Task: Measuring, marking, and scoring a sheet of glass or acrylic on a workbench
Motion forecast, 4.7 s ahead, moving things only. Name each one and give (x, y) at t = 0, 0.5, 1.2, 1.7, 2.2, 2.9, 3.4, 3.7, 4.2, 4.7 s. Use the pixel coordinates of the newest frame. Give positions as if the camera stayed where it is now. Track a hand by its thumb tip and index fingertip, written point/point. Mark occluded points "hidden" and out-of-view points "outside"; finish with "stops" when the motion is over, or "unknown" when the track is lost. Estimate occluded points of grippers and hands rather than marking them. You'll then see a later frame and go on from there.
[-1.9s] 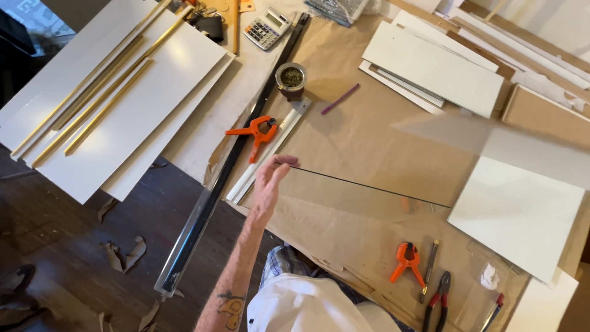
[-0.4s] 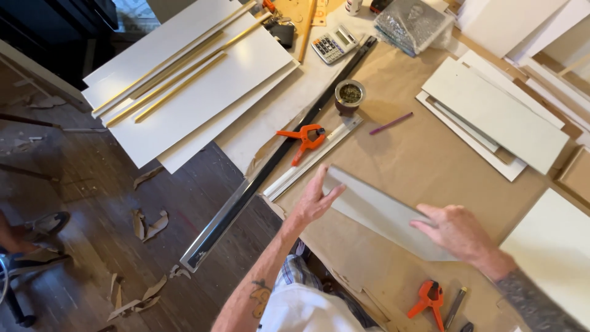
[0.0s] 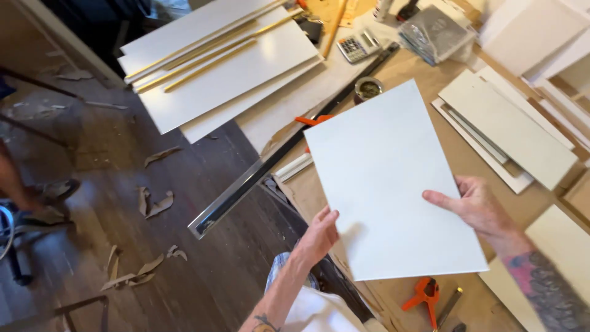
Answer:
rectangular white panel: (392, 184) (331, 243) (143, 315) (260, 260) (463, 196) (513, 119) (502, 118) (501, 113) stops
left hand: (338, 212)/(345, 202) (297, 258)/(291, 247) outside (227, 270)/(225, 255) (428, 209)/(406, 199) (467, 132)/(459, 126) (462, 132)/(449, 129) (460, 132)/(448, 130) (455, 131)/(444, 128) (477, 179)/(477, 183)
right hand: (428, 198)/(424, 188) (363, 234)/(358, 219) (222, 289)/(229, 270) (400, 324)/(365, 301) (439, 273)/(450, 268) (541, 174)/(548, 170) (528, 169)/(532, 167) (526, 153)/(531, 161) (532, 165)/(546, 177) (520, 283)/(524, 292)

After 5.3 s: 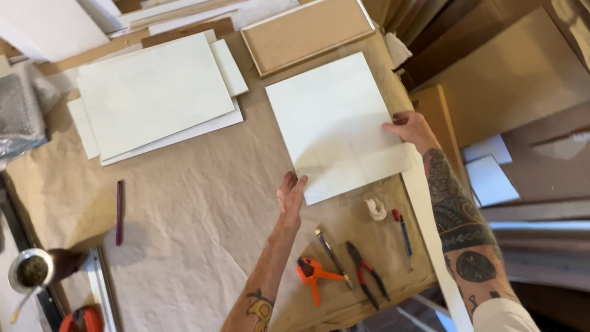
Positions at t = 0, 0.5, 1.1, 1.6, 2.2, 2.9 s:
squarish white board: (336, 127) (333, 126) (336, 121) (339, 125) outside (215, 328)
clear glass sheet: (336, 127) (333, 126) (336, 121) (339, 124) outside (216, 324)
orange spring clamp: (313, 276) (313, 276) (313, 276) (313, 276) (313, 276) (316, 163)
left hand: (307, 176)/(291, 172) (308, 173)/(288, 170) (308, 175)/(289, 172) (257, 195)/(256, 181) outside outside
right hand: (382, 125)/(396, 117) (381, 121)/(389, 115) (381, 116)/(387, 111) (395, 109)/(395, 94) (301, 293)/(314, 257) (313, 174)/(321, 155)

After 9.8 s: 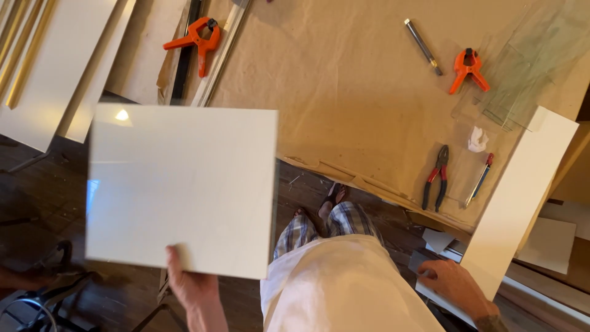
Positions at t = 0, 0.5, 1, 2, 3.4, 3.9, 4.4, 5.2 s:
squarish white board: (182, 189) (309, 128) (305, 124) (101, 207) (329, 101) (327, 93) (325, 92) (324, 87)
clear glass sheet: (183, 189) (311, 128) (312, 125) (319, 115) hidden hidden hidden hidden
left hand: (173, 247)/(178, 243) (279, 166)/(281, 169) (280, 157)/(284, 162) (106, 281)/(125, 273) (271, 106)/(265, 80) (272, 101)/(267, 76) (276, 72)/(264, 50) (279, 49)/(281, 30)
right hand: (417, 273)/(420, 280) (383, 159)/(384, 157) (376, 140)/(377, 136) (386, 123)/(385, 116) (373, 119)/(383, 117) (364, 117)/(387, 110) (364, 121)/(388, 108) (298, 50)/(302, 31)

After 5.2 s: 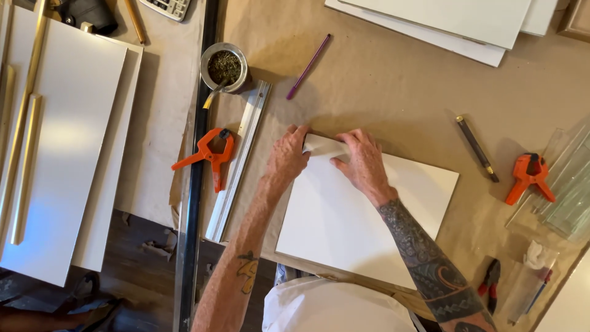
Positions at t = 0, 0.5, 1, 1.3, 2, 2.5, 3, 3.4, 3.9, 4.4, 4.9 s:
squarish white board: (366, 210) (364, 206) (362, 203) (354, 205) (356, 207) (361, 206) (364, 202) (364, 200) (352, 198) (346, 203) (349, 206)
left hand: (309, 155)/(310, 131) (307, 167)/(298, 152) (289, 262)/(276, 232) (287, 255)/(275, 236) (287, 248)/(279, 236) (287, 247)/(282, 237) (286, 246)/(280, 238) (288, 244)/(281, 237) stops
right hand: (333, 163)/(337, 139) (332, 163)/(336, 139) (336, 164)/(339, 139) (333, 162)/(334, 141) (336, 161)/(337, 136) (337, 161)/(336, 139) (334, 161)/(332, 137) (318, 153)/(314, 131) (314, 150)/(311, 133) (313, 154)/(304, 141) (314, 153)/(306, 143)

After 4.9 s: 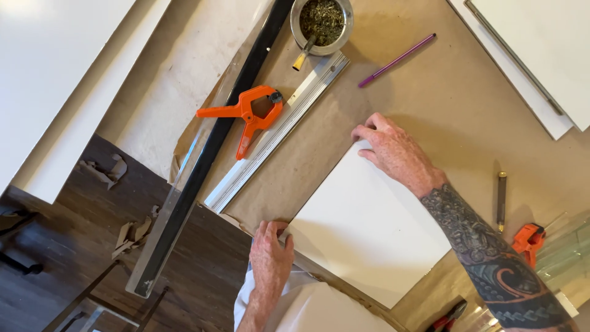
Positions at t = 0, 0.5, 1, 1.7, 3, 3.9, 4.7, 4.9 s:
squarish white board: (376, 223) (381, 227) (375, 228) (377, 227) (384, 226) (380, 225) (388, 226) (388, 227)
left hand: (290, 239)/(285, 229) (288, 238)/(284, 229) (280, 233)/(273, 223) (283, 234)/(277, 225) (290, 237)/(284, 227) (291, 238)/(283, 222) (283, 223)/(282, 207) (282, 222)/(280, 206)
right hand: (361, 156)/(357, 141) (362, 154)/(360, 132) (367, 161)/(377, 143) (454, 225)/(468, 213) (455, 225)/(462, 210) (451, 218)/(459, 213) (423, 239)/(444, 212) (397, 262)/(434, 217)

